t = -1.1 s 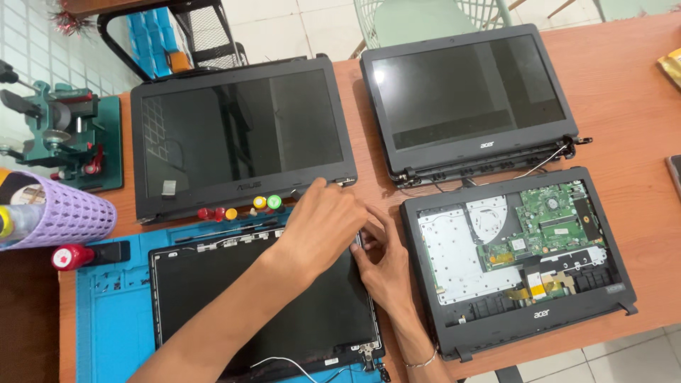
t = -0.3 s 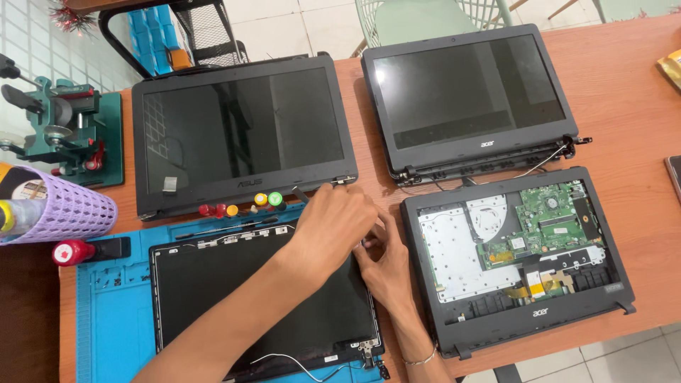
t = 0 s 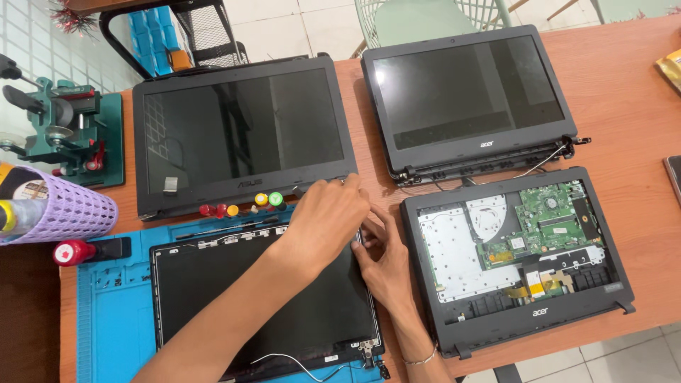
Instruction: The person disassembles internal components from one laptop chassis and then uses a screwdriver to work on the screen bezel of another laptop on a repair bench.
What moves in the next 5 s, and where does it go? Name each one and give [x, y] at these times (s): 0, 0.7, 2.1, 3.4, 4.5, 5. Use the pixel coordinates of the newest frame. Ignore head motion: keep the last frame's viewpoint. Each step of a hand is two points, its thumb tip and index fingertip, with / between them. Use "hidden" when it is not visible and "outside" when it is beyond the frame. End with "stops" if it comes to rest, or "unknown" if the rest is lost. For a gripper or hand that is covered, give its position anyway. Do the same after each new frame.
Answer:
lime green precision screwdriver: hidden hidden hidden [280, 252] [110, 323] [93, 321]
left hand: [343, 215]/[344, 208] [343, 220]/[346, 209] [341, 218]/[343, 210] [270, 266]/[271, 256] [107, 334]/[102, 321] [89, 333]/[84, 321]
right hand: [353, 244]/[368, 206] [353, 244]/[369, 206] [354, 244]/[369, 204] [341, 259]/[351, 219] [151, 321]/[144, 280] [169, 312]/[158, 270]

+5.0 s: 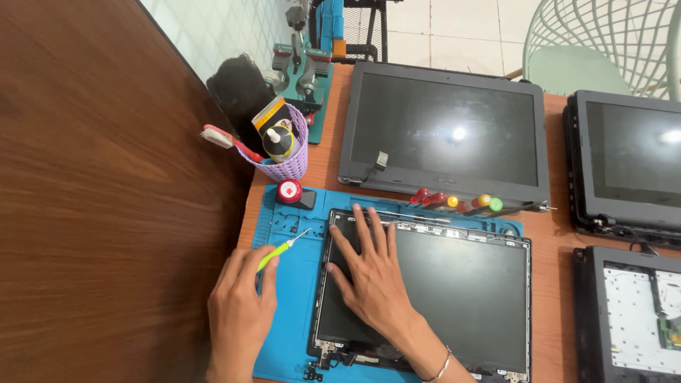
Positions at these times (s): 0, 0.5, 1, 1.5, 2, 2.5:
lime green precision screwdriver: [278, 251] [277, 253] [272, 259] [276, 252] [325, 221] [325, 219]
left hand: [274, 260]/[270, 248] [275, 261]/[271, 250] [269, 268]/[266, 256] [274, 257]/[272, 248] [326, 225]/[324, 219] [323, 224]/[318, 221]
right hand: [330, 267]/[333, 226] [312, 267]/[312, 230] [313, 264]/[314, 230] [328, 269]/[335, 222] [349, 262]/[358, 220] [347, 261]/[358, 219]

